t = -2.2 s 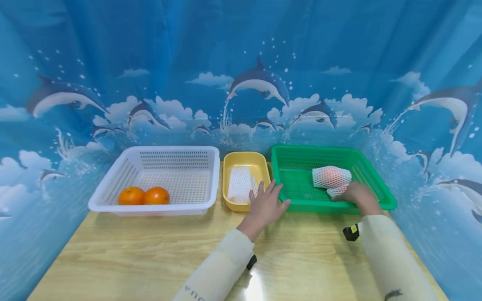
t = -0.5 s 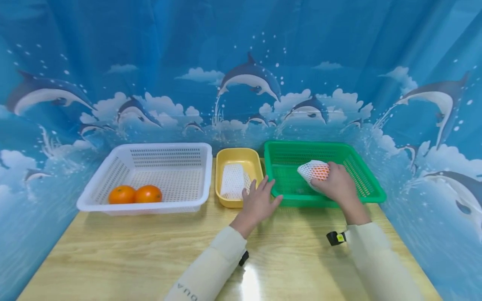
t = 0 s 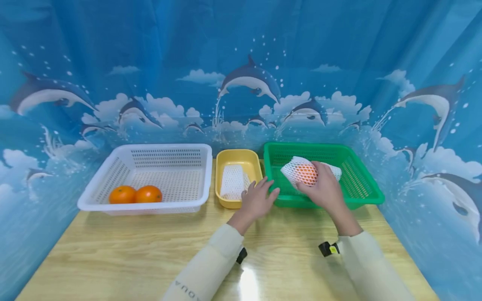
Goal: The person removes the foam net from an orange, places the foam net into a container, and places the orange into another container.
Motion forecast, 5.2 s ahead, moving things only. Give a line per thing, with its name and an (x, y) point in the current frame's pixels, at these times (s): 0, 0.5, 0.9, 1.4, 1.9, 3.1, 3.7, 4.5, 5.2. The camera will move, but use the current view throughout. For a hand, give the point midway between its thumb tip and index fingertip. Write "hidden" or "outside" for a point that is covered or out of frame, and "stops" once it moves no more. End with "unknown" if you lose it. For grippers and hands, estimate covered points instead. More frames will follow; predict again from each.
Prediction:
orange: (305, 176) (289, 176) (278, 177) (269, 186) (254, 196) (238, 234) (238, 234) (237, 235) (239, 238)
white foam net: (300, 174) (284, 173) (274, 174) (264, 181) (251, 194) (238, 236) stops
left hand: (275, 184) (269, 173) (264, 173) (263, 179) (247, 191) (238, 231) stops
right hand: (304, 172) (286, 173) (276, 175) (264, 186) (263, 193) (237, 233) (237, 233) (243, 229) (238, 231)

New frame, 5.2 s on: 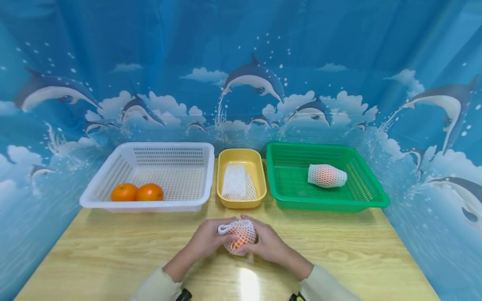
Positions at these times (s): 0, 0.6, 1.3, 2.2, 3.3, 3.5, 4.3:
white foam net: (239, 235) (239, 234) (240, 232) (240, 230) (239, 226) stops

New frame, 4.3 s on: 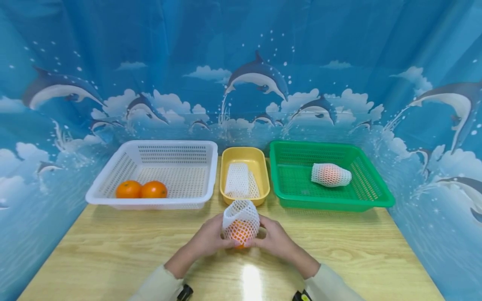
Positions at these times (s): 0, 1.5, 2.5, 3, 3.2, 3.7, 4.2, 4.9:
white foam net: (241, 222) (241, 215) (240, 215) (243, 210) (244, 203) (246, 180) (241, 176) (245, 174)
right hand: (245, 229) (245, 226) (243, 229) (250, 217) (252, 211) (254, 189) (256, 173) (252, 173)

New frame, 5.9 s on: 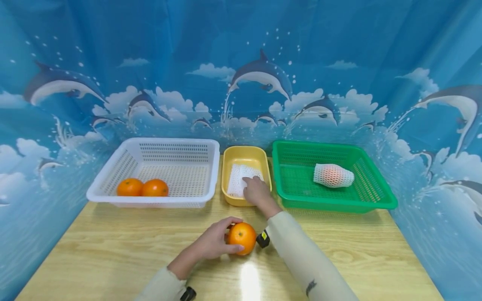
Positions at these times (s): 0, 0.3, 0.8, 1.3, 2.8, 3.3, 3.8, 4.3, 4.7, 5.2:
orange: (242, 238) (242, 239) (241, 238) (241, 237) (240, 238) (234, 237) (213, 233) (189, 192) (180, 178) (181, 181)
white foam net: (248, 176) (248, 177) (249, 176) (252, 173) (259, 177) stops
left hand: (244, 235) (243, 234) (242, 235) (241, 234) (240, 233) (233, 231) (210, 223) (185, 185) (179, 172) (183, 177)
right hand: (243, 183) (244, 184) (245, 181) (245, 180) (211, 184) stops

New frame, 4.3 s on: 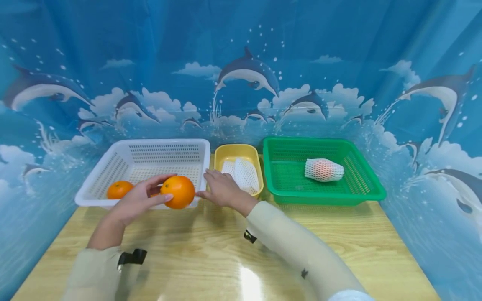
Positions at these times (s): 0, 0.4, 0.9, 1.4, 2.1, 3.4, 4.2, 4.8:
orange: (178, 192) (170, 179) (171, 182) (176, 187) (174, 188) hidden (170, 191) (170, 191)
left hand: (174, 185) (168, 173) (173, 177) (175, 184) (176, 183) (194, 170) (244, 174) (268, 178)
right hand: (198, 184) (198, 183) (199, 183) (199, 183) (198, 183) (215, 181) (262, 175) (285, 163)

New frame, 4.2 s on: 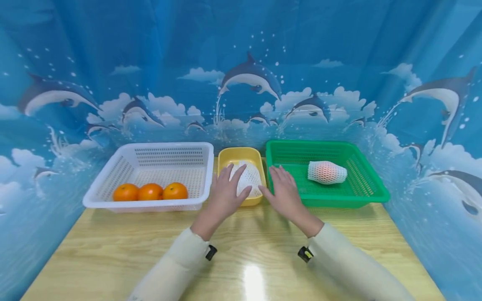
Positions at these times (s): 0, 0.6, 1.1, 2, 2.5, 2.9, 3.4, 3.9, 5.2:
orange in white foam net: (327, 173) (327, 173) (327, 173) (320, 177) (321, 178) (324, 180) (323, 179) (310, 174) (281, 176)
left hand: (247, 176) (271, 180) (281, 184) (282, 190) stops
right hand: (264, 177) (287, 165) (308, 159) (321, 175) (322, 181) (324, 179) (322, 171) (309, 167) (281, 175)

